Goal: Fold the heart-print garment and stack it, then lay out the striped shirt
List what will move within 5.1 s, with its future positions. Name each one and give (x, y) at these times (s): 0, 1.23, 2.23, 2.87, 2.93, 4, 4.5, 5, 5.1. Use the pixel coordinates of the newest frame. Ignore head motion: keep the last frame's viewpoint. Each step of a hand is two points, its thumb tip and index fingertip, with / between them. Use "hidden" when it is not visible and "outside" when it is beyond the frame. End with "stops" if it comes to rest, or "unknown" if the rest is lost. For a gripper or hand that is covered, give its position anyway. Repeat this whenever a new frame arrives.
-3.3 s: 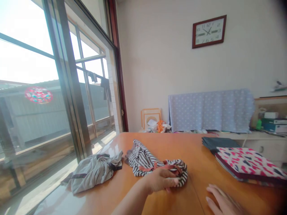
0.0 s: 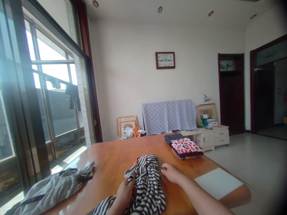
black-and-white striped shirt with red trim: (143, 185) (145, 185) (161, 187) (159, 183) (159, 183) (148, 182) (141, 173) (136, 158) (136, 158)
left hand: (134, 178)/(136, 184) (112, 173)/(113, 173) (137, 169)/(135, 168) (154, 166)/(152, 167) (151, 165)/(149, 167) (119, 180)/(118, 180) (98, 168)/(95, 168) (123, 164)/(122, 159) (124, 171)/(124, 164)
right hand: (162, 169)/(161, 170) (170, 172)/(167, 168) (177, 160)/(183, 157) (173, 177)/(169, 167) (173, 174)/(170, 167) (171, 166)/(173, 169) (172, 154)/(171, 152) (157, 152)/(157, 149) (157, 161)/(156, 158)

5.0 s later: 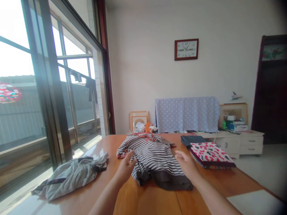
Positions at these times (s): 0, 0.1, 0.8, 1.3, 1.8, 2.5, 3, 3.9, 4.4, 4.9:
black-and-white striped shirt with red trim: (152, 158) (152, 158) (151, 160) (151, 174) (153, 182) (153, 177) (151, 178) (153, 177) (153, 174) (153, 173)
left hand: (137, 162)/(135, 155) (138, 170)/(137, 161) (127, 182)/(130, 180) (112, 207)/(116, 206) outside/(121, 206) outside outside/(100, 208) outside/(99, 214) outside/(101, 213) outside/(94, 214)
right hand: (176, 155)/(175, 151) (176, 164)/(173, 160) (182, 175)/(179, 175) (197, 202)/(196, 208) (208, 207)/(205, 210) (207, 202)/(209, 206) (212, 214)/(205, 203) outside/(212, 202) (211, 210)/(207, 200) (225, 212)/(214, 204)

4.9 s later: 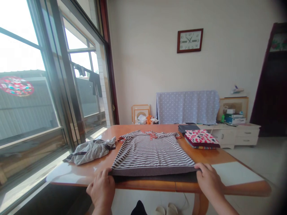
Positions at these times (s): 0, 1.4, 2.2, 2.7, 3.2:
left hand: (108, 177)/(111, 171) (139, 177)/(142, 176) (120, 174)/(120, 172) (123, 166)/(123, 168) (123, 146)/(123, 148)
right hand: (201, 172)/(195, 168) (188, 176)/(183, 174) (184, 171)/(183, 175) (178, 163)/(178, 167) (150, 150)/(148, 152)

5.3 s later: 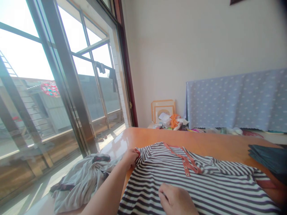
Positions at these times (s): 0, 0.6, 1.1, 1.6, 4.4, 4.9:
black-and-white striped shirt with red trim: hidden (184, 189) (183, 189) (184, 189) (196, 186) (194, 186)

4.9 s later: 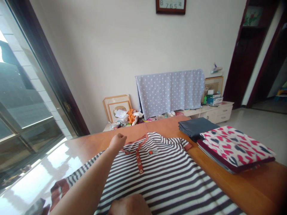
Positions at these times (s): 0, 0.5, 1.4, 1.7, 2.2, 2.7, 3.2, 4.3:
black-and-white striped shirt with red trim: (150, 181) (151, 181) (151, 184) (144, 200) (144, 200) (144, 200) (144, 200) outside
left hand: (127, 138)/(126, 139) (130, 149)/(128, 145) (119, 152)/(119, 152) (95, 196)/(97, 192) outside outside outside unknown

